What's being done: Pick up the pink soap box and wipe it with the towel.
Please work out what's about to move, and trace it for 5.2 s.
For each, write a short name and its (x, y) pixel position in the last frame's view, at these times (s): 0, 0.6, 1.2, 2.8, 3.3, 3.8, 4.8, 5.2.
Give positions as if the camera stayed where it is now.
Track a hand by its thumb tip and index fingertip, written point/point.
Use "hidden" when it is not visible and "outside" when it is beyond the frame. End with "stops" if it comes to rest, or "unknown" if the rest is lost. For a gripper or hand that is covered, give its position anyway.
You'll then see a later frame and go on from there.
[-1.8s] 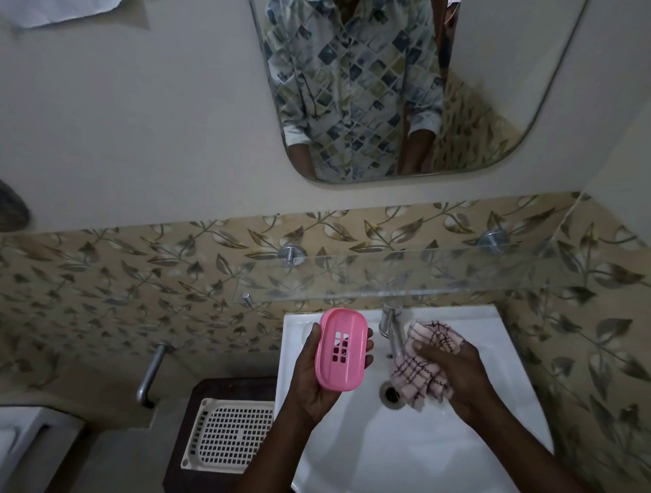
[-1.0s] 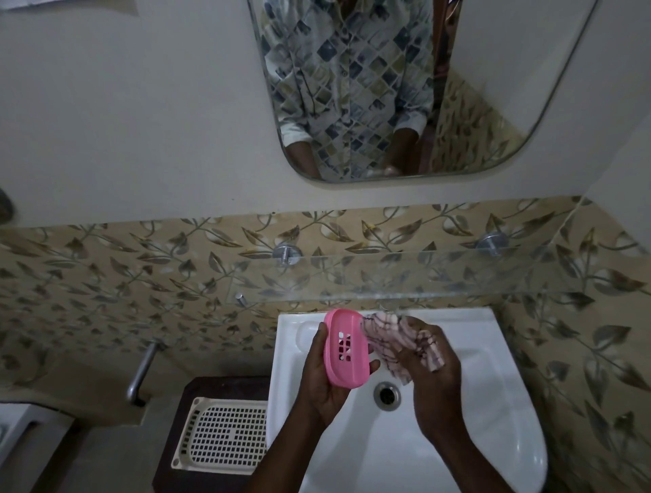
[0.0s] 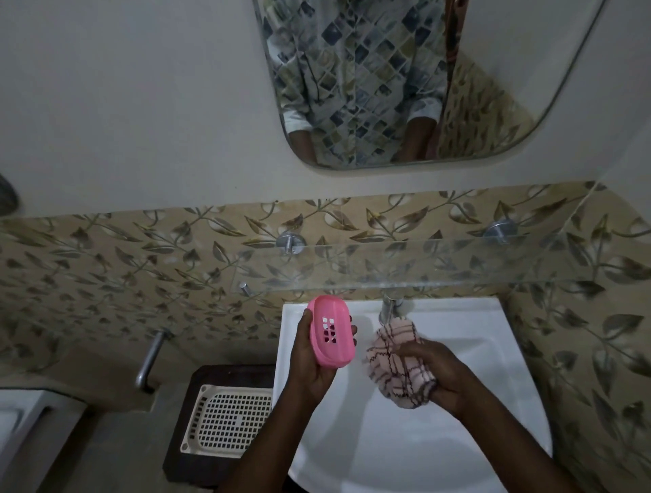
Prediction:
pink slotted soap box: (332, 330) (353, 343) (356, 352) (351, 338) (352, 348) (362, 347) (344, 357) (348, 354)
pink checkered towel: (400, 363) (371, 369) (393, 363) (369, 355) (379, 345) (395, 342) (366, 364) (367, 367)
left hand: (314, 312)/(342, 316) (343, 325)/(358, 324) (346, 331)/(366, 337) (350, 321)/(379, 335) (344, 321)/(375, 332) (352, 327)/(372, 320) (359, 335)/(381, 348) (356, 327)/(377, 344)
right hand: (391, 355)/(381, 343) (390, 365)/(367, 350) (400, 360)/(385, 356) (376, 355)/(361, 343) (384, 344)/(366, 334) (389, 331)/(391, 320) (380, 371)/(363, 355) (370, 374)/(353, 354)

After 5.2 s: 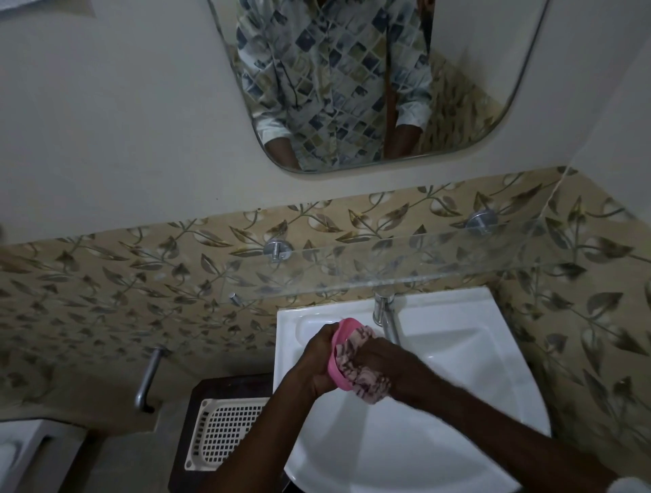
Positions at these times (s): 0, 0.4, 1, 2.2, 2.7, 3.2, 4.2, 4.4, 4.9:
pink slotted soap box: (342, 354) (342, 341) (346, 338) (341, 338) (348, 344) (339, 350) (340, 341) (334, 346) (344, 343)
pink checkered towel: (361, 365) (357, 340) (370, 349) (369, 350) (359, 373) (380, 318) (353, 325) (371, 342) (405, 338)
left hand: (347, 326)/(369, 341) (330, 322)/(358, 328) (358, 345)/(347, 316) (342, 327)/(351, 318) (328, 314)/(365, 343) (315, 327)/(350, 330) (320, 318)/(351, 321) (331, 331)/(343, 329) (341, 348)/(333, 334)
right hand: (364, 372)/(346, 354) (356, 347)/(346, 339) (349, 336)/(346, 340) (350, 330)/(346, 331) (351, 382)/(345, 357) (364, 333)/(357, 310) (351, 340)/(346, 320) (372, 334)/(367, 320) (402, 335)/(397, 319)

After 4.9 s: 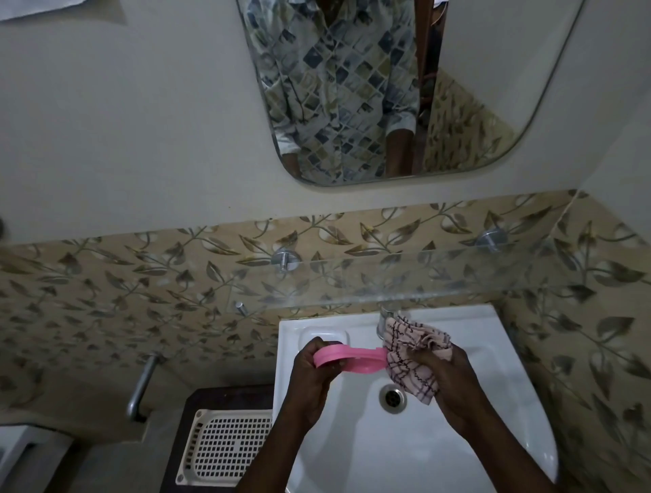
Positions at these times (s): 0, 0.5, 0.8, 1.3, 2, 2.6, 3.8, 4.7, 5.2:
pink slotted soap box: (352, 359) (359, 359) (358, 355) (345, 359) (352, 354) (354, 365) (348, 352) (332, 366) (357, 356)
pink checkered towel: (414, 356) (381, 349) (371, 362) (367, 358) (371, 334) (370, 357) (357, 348) (350, 354) (363, 338)
left hand: (349, 364)/(340, 349) (366, 356)/(371, 357) (361, 357)/(363, 374) (347, 358)/(358, 366) (364, 357)/(366, 352) (363, 359)/(363, 376) (354, 355)/(358, 358) (343, 362)/(354, 364) (356, 345)/(364, 346)
right hand: (411, 352)/(407, 335) (385, 366)/(373, 327) (394, 378)/(374, 330) (382, 368)/(359, 329) (379, 341)/(362, 314) (380, 370)/(362, 331) (346, 364)/(326, 338) (363, 354)/(350, 325) (361, 332)/(354, 317)

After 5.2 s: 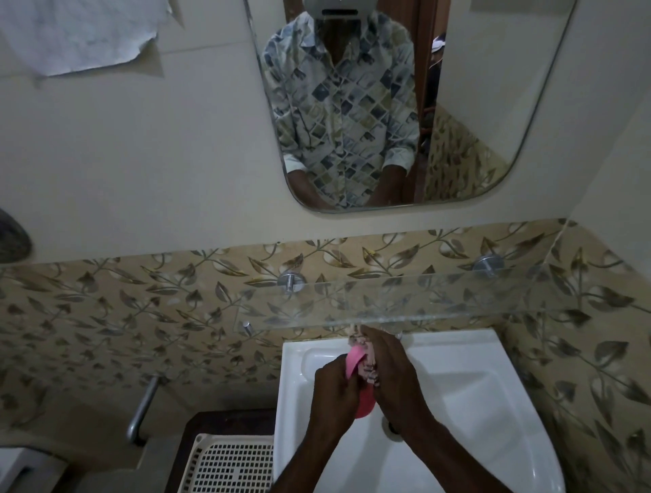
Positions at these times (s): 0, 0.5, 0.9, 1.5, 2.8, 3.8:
pink slotted soap box: (359, 376) (342, 377) (357, 375) (334, 368) (352, 377) (346, 379)
pink checkered towel: (365, 358) (405, 379) (379, 354) (367, 375) (390, 403) (396, 351)
left hand: (358, 365)/(366, 366) (334, 380)/(339, 366) (333, 354)/(363, 356) (317, 348)/(341, 349) (330, 346)/(359, 356) (332, 354)/(357, 366)
right hand: (363, 352)/(357, 337) (405, 380)/(393, 365) (373, 364)/(366, 343) (365, 361)/(359, 359) (375, 391)/(371, 380) (389, 362)/(388, 331)

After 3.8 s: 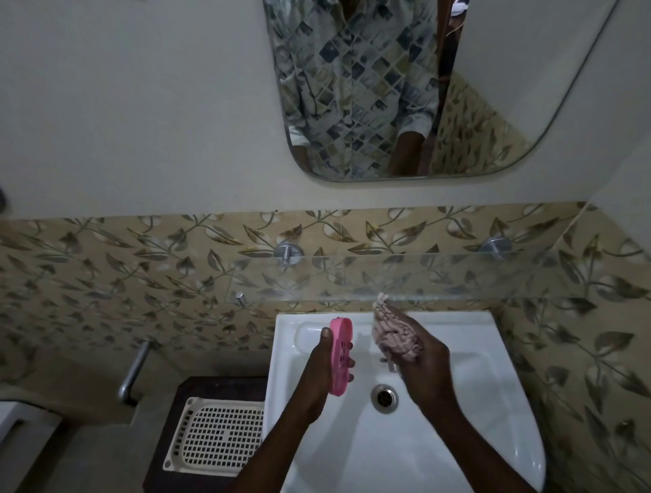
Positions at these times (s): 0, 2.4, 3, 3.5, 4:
pink slotted soap box: (341, 356) (327, 355) (331, 342) (334, 332) (318, 348)
pink checkered towel: (395, 331) (368, 381) (360, 342) (350, 373) (405, 355)
left hand: (328, 331)/(353, 343) (311, 336)/(331, 344) (316, 325)/(340, 325) (311, 319)/(337, 326) (293, 325)/(340, 330)
right hand: (387, 343)/(388, 311) (361, 378)/(342, 375) (364, 355)/(353, 342) (359, 368)/(346, 366) (413, 363)/(397, 337)

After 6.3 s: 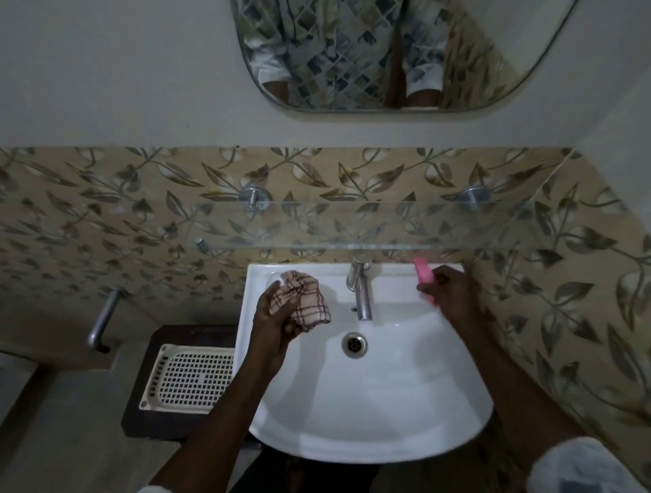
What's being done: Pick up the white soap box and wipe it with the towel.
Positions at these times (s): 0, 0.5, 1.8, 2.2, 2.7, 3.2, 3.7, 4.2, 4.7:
pink checkered towel: (301, 301) (316, 309) (330, 311) (320, 320) (325, 329) (342, 332) (370, 334) (373, 342) (374, 340)
white soap box: (277, 284) (277, 284) (277, 284) (277, 284) (277, 284) (277, 284) (277, 284) (296, 298) (289, 319)
left hand: (297, 302)/(289, 289) (307, 316)/(314, 309) (326, 301)/(338, 296) (321, 323)/(331, 306) (315, 313)/(323, 306) (328, 311)/(334, 338) (286, 302)/(269, 259) (297, 321)/(283, 283) (289, 338)/(281, 288)
right hand: (419, 290)/(426, 282) (417, 293)/(412, 281) (339, 297)/(348, 288) (338, 300)/(331, 302) (330, 328)/(345, 319) (349, 316)/(352, 309) (362, 335)/(370, 317) (368, 341)/(371, 326) (371, 339)/(374, 325)

